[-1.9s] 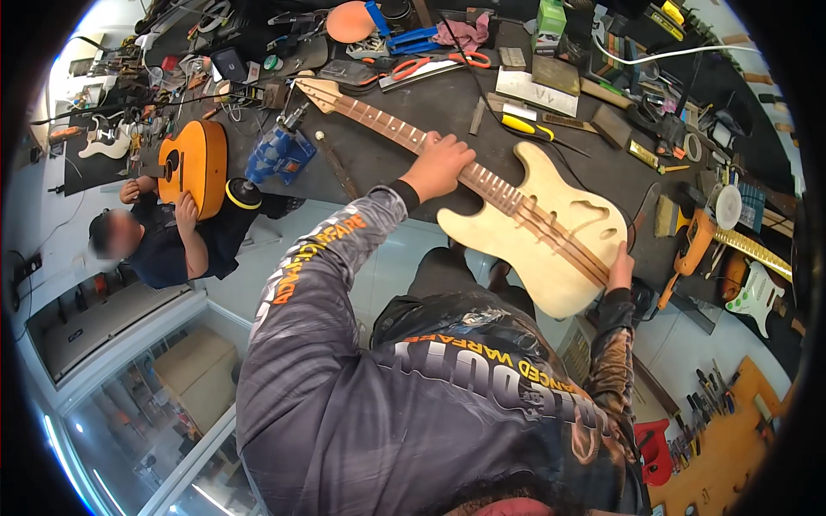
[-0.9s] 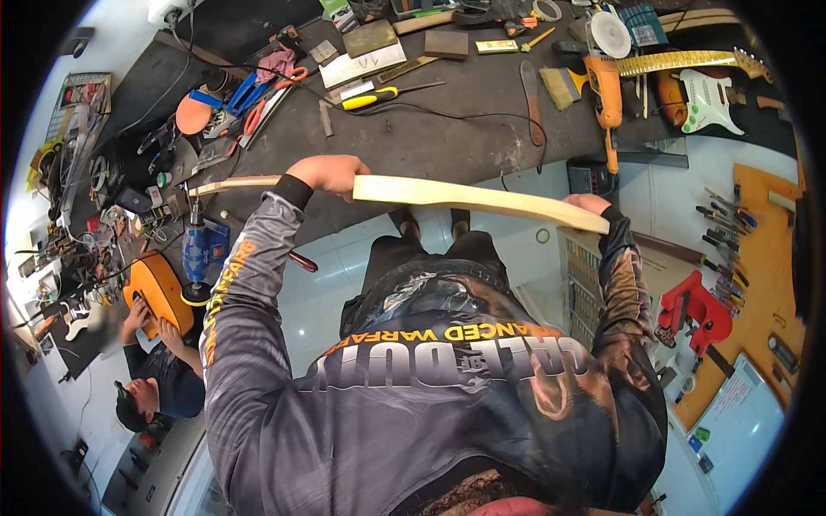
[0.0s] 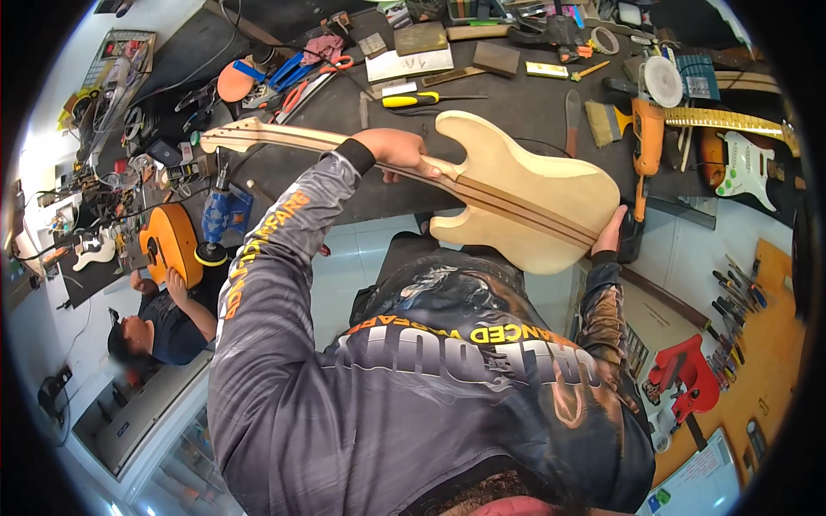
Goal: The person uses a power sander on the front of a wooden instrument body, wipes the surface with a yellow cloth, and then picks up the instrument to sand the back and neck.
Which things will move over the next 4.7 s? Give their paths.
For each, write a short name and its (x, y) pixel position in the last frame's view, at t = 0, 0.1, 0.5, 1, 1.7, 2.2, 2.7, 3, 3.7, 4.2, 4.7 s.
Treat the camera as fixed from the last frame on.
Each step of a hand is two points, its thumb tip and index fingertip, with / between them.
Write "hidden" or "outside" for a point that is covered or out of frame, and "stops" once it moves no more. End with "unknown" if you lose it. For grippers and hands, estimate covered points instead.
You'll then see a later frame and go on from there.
unfinished wooden electric guitar: (484, 195) (484, 198) (483, 205) (475, 206) (453, 199) (462, 194) (458, 191) (463, 184) (488, 168) (501, 172) (516, 180)
flat brown rasp: (572, 123) (572, 123) (572, 123) (572, 123) (572, 123) (572, 123) (583, 106) (601, 104) (591, 99) stops
left hand: (442, 176)/(415, 174) (444, 181)/(419, 182) (426, 201)/(428, 180) (409, 194)/(420, 175) (390, 190)/(400, 167) (396, 186)/(406, 163) (404, 188)/(410, 163) (413, 183)/(419, 158) (434, 178)/(433, 154) (242, 217)/(210, 215) (236, 203)/(210, 190)
right hand: (627, 209)/(604, 201) (625, 206)/(606, 203) (618, 213)/(606, 217) (604, 207)/(591, 214) (579, 203)/(571, 200) (580, 161)/(594, 155) (598, 124)/(609, 114) (606, 134)/(619, 124) (608, 178)/(609, 188) (600, 176)/(612, 179) (606, 177)/(622, 175)

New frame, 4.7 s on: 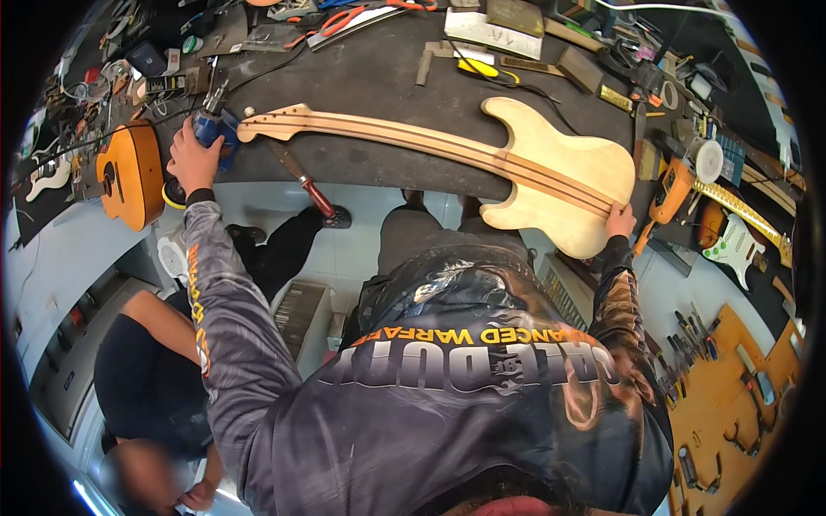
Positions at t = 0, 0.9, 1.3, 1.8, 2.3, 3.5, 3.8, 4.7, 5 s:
unfinished wooden electric guitar: (527, 172) (527, 170) (519, 174) (519, 171) (522, 170) (498, 164) (484, 163) (500, 166) (500, 167)
long file with red handle: (303, 181) (274, 168) (268, 228) (274, 65) (330, 19) (346, 30) stops
blue vise holding a drill with sanding disc: (210, 134) (191, 143) stops
left hand: (219, 136)/(189, 117) (320, 180)/(295, 176) (310, 253)/(289, 248) (259, 89)/(257, 73) (286, 31)/(286, 15) (362, 160)/(365, 136) (350, 166)/(352, 142) (455, 183)/(449, 152) (354, 172)/(328, 153)
right hand: (615, 199)/(628, 200) (584, 193)/(603, 177) (474, 168)/(472, 137) (455, 161)/(444, 132) (466, 159)/(460, 134) (587, 213)/(607, 211) (575, 210)/(603, 200) (572, 171)/(586, 146) unknown

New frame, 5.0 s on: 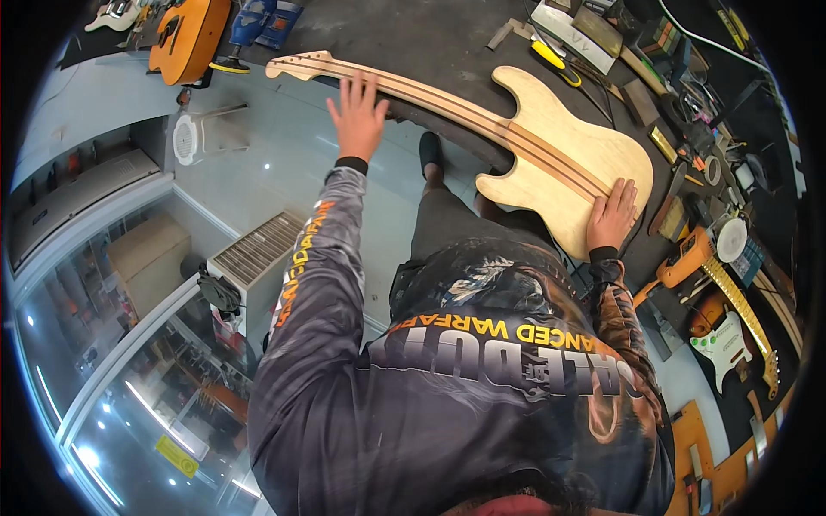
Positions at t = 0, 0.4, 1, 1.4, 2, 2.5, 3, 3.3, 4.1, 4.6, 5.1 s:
orange power sander: (690, 257) (690, 257) (694, 258) (696, 243) (692, 303) (655, 403) (583, 485) (598, 486) (620, 474) (611, 484) (597, 490)
left hand: (394, 103)/(379, 75) (479, 147)/(492, 120) (412, 123)/(414, 95) (402, 133)/(396, 100) (478, 170)/(492, 148) (556, 386)/(584, 362) (477, 426)/(509, 401) (500, 431)/(512, 413) (512, 433)/(519, 414) (494, 429)/(502, 405) (483, 437)/(499, 409)

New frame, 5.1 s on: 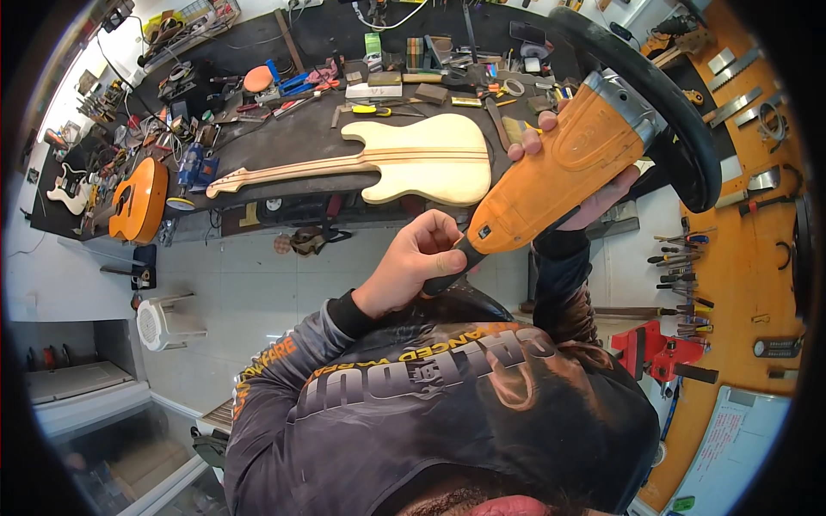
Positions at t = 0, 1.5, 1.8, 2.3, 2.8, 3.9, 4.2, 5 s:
orange power sander: (578, 155) (569, 175) (558, 187) (555, 184) (434, 118) (259, 236) (254, 220) (271, 266)
left hand: (462, 256)/(456, 238) (449, 275)/(450, 257) (435, 258)/(455, 262) (433, 263)/(462, 267) (366, 164)/(403, 129) (249, 234)/(261, 230) (249, 249)/(256, 246) (271, 276)/(267, 271)
right hand: (642, 174)/(571, 100) (643, 199)/(562, 103) (640, 217)/(554, 111) (634, 217)/(549, 111) (553, 132)/(448, 55) (275, 215)/(261, 182) (292, 185)/(283, 164) (350, 147)/(352, 125)

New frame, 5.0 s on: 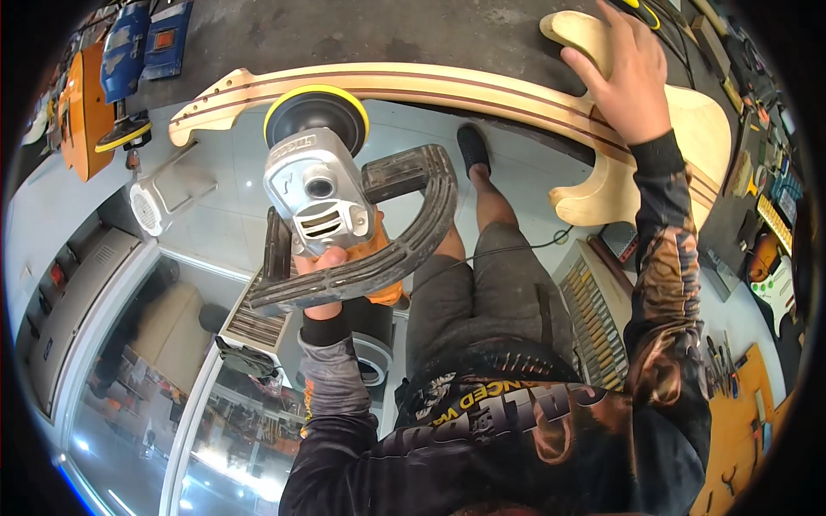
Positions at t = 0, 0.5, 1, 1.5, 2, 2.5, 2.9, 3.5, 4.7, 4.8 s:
orange power sander: (329, 213) (334, 196) (452, 202) (473, 199) (485, 196) (509, 200) (464, 192) (379, 181) (368, 262) (370, 273)
left hand: (334, 248)/(319, 216) (355, 234)/(339, 204) (456, 239)/(434, 191) (466, 235)/(453, 201) (477, 234)/(461, 197) (494, 241)/(473, 186) (451, 232)/(439, 201) (377, 212)/(375, 180) (356, 307)/(364, 262) (360, 318)/(365, 276)
right hand: (576, 53)/(603, 12) (352, 295)/(366, 252) (457, 295)/(479, 259) (474, 299)/(507, 262) (489, 299)/(519, 255) (498, 311)/(541, 264) (469, 308)/(500, 258) (359, 270)/(393, 220) (548, 59)/(516, 8) (542, 61)/(505, 9)

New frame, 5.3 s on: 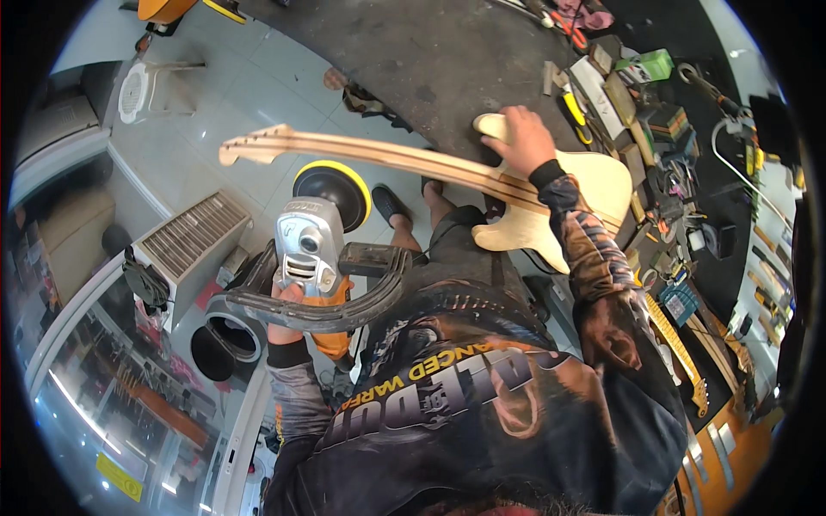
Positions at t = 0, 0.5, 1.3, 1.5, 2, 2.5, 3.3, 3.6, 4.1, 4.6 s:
unfinished wooden electric guitar: (532, 196) (503, 193) (529, 153) (526, 151) (541, 161) stops
orange power sander: (310, 261) (289, 264) (290, 248) (274, 246) (227, 207) (286, 223) (628, 323) (628, 285) (629, 276) (644, 288)
left hand: (287, 287)/(295, 261) (262, 285)/(278, 281) (266, 280)/(266, 268) (255, 278)/(256, 274) (185, 238)/(213, 202) (119, 317)/(274, 87) (641, 305)/(640, 320) (643, 270)/(637, 279) (642, 280)/(632, 270) (522, 211)/(520, 189)
right hand: (487, 138)/(502, 117) (455, 141)/(469, 118) (513, 96)/(530, 81) (513, 98)/(532, 80) (445, 178)/(442, 145) (358, 322)/(378, 252) (577, 360)/(584, 345) (593, 315)/(601, 309) (594, 300)/(605, 297) (606, 309)/(620, 307)

